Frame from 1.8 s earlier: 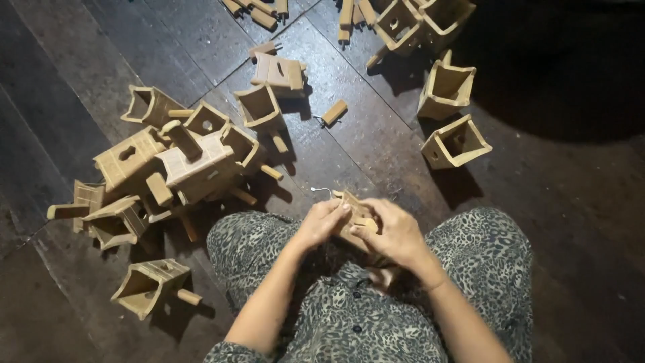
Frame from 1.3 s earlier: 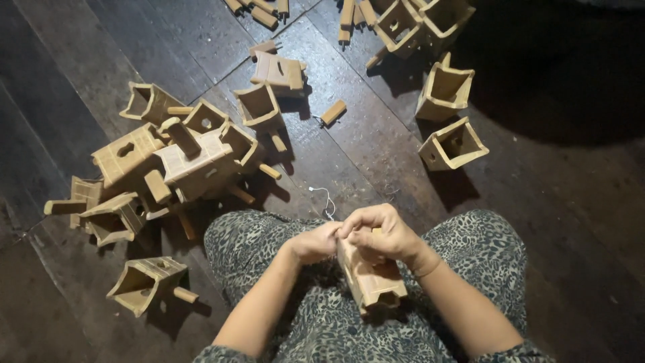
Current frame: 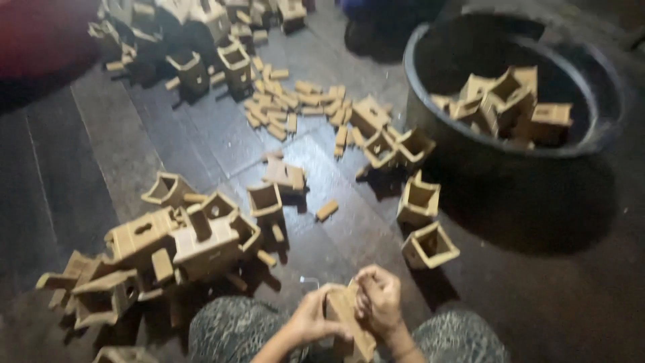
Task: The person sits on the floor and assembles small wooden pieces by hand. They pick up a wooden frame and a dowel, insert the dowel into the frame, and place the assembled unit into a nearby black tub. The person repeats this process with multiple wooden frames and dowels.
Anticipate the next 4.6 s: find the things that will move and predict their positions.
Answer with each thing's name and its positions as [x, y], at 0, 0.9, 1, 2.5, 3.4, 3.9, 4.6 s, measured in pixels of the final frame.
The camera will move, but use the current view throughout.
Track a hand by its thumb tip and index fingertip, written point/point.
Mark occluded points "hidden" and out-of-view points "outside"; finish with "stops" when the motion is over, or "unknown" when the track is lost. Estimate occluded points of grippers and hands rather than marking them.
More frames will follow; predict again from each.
wooden frame with dowel handle: [350, 316] [352, 303] [354, 310] [367, 301] [344, 308] [358, 304] [347, 313]
left hand: [353, 336]/[347, 293] [364, 328]/[344, 280] [356, 332]/[343, 289] [337, 305]/[365, 334] [339, 335]/[343, 349] [327, 315]/[362, 348] [357, 362]/outside
right hand: [361, 274]/[358, 284] [369, 265]/[366, 270] [387, 274]/[370, 261] [391, 293]/[376, 267] [447, 282]/[404, 254] [387, 283]/[355, 285] [362, 288]/[340, 283]

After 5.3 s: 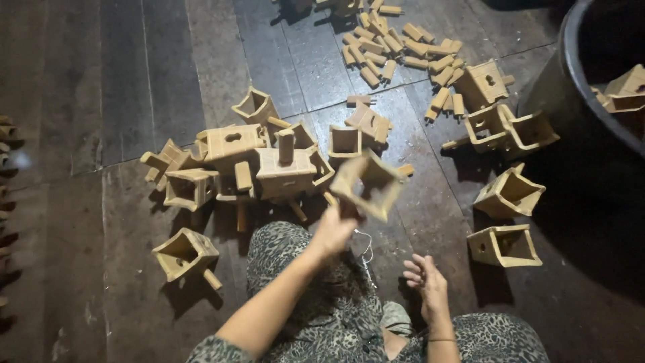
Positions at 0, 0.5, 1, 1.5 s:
wooden frame with dowel handle: [367, 186] [317, 94] [307, 113] [315, 110]
left hand: [356, 222]/[354, 214] [341, 109]/[341, 111] [309, 108]/[315, 109] [348, 111]/[349, 115]
right hand: [427, 258]/[413, 256] [394, 276]/[398, 267] stops

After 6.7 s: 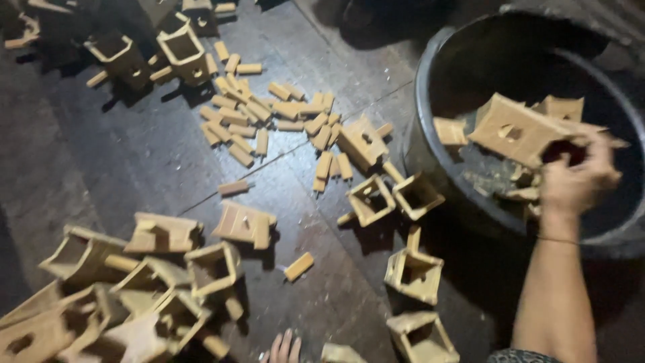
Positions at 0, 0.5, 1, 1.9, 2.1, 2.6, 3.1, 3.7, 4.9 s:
pair of wooden frames: [534, 133] [349, 305] [344, 301] hidden hidden [337, 296] stops
hollow wooden frame: [343, 355] [343, 355] [343, 355] [343, 355] [343, 355] [343, 355] [343, 355] [343, 355] [292, 360]
wooden dowel with screw: hidden hidden hidden [238, 154] [236, 157] [253, 182] [253, 181] [370, 302] outside
wooden dowel with screw: hidden hidden hidden hidden hidden [246, 190] [251, 190] [262, 181] [262, 181]
left hand: [295, 355]/[297, 338] [288, 350]/[281, 331] [295, 351]/[298, 309] [274, 300]/[288, 289] [264, 311]/[282, 285] [289, 304]/[291, 290] [291, 305]/[290, 294] [291, 302]/[290, 289] outside
right hand: [565, 160]/[571, 132] [366, 316]/[359, 296] [347, 330]/[341, 320] [237, 155]/[239, 137] [237, 164]/[242, 151] [266, 189]/[258, 183] [242, 188]/[261, 192] [387, 314]/[379, 310] outside

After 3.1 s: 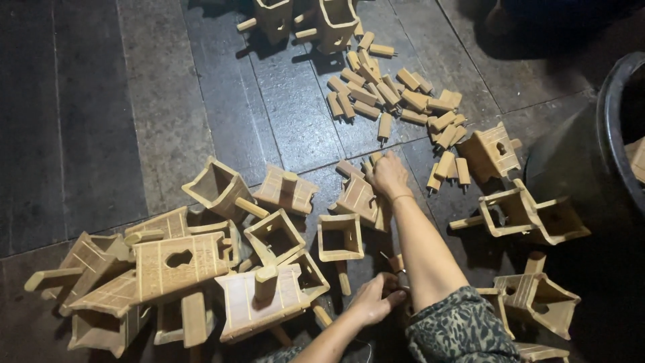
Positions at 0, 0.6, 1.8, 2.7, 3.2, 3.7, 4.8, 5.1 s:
hollow wooden frame: outside outside [384, 352] [385, 360] [378, 361] outside outside outside
wooden dowel with screw: [373, 161] [522, 315] outside outside outside outside outside outside
wooden dowel with screw: [367, 169] [379, 164] stops
left hand: [404, 294]/[396, 283] [397, 292]/[390, 278] outside outside outside outside outside outside
right hand: [362, 165]/[376, 174] [547, 332]/[532, 325] outside outside outside outside outside outside

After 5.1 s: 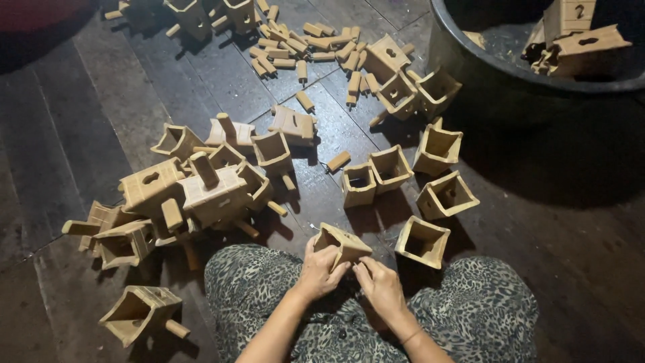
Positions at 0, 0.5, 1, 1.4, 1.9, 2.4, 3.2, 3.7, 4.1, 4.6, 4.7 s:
right hand: [356, 269]/[359, 260] [358, 264]/[360, 261] [367, 262]/[361, 274] [361, 269]/[356, 280] [367, 280]/[369, 261] [356, 284]/[362, 265] [366, 269]/[361, 281] [358, 277]/[362, 268] [357, 282]/[367, 263] [364, 273]/[368, 272] [361, 282]/[365, 262]

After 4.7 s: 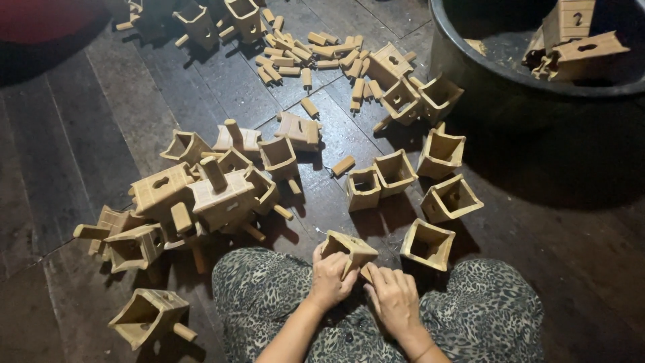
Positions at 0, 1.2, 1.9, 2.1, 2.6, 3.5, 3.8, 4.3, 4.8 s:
right hand: [366, 285]/[370, 265] [368, 281]/[370, 263] [369, 273]/[372, 274] [373, 272]/[371, 277] [375, 268]/[371, 277] [370, 278]/[371, 267] [374, 273]/[374, 274] [372, 273]/[372, 279] [377, 270]/[376, 281]

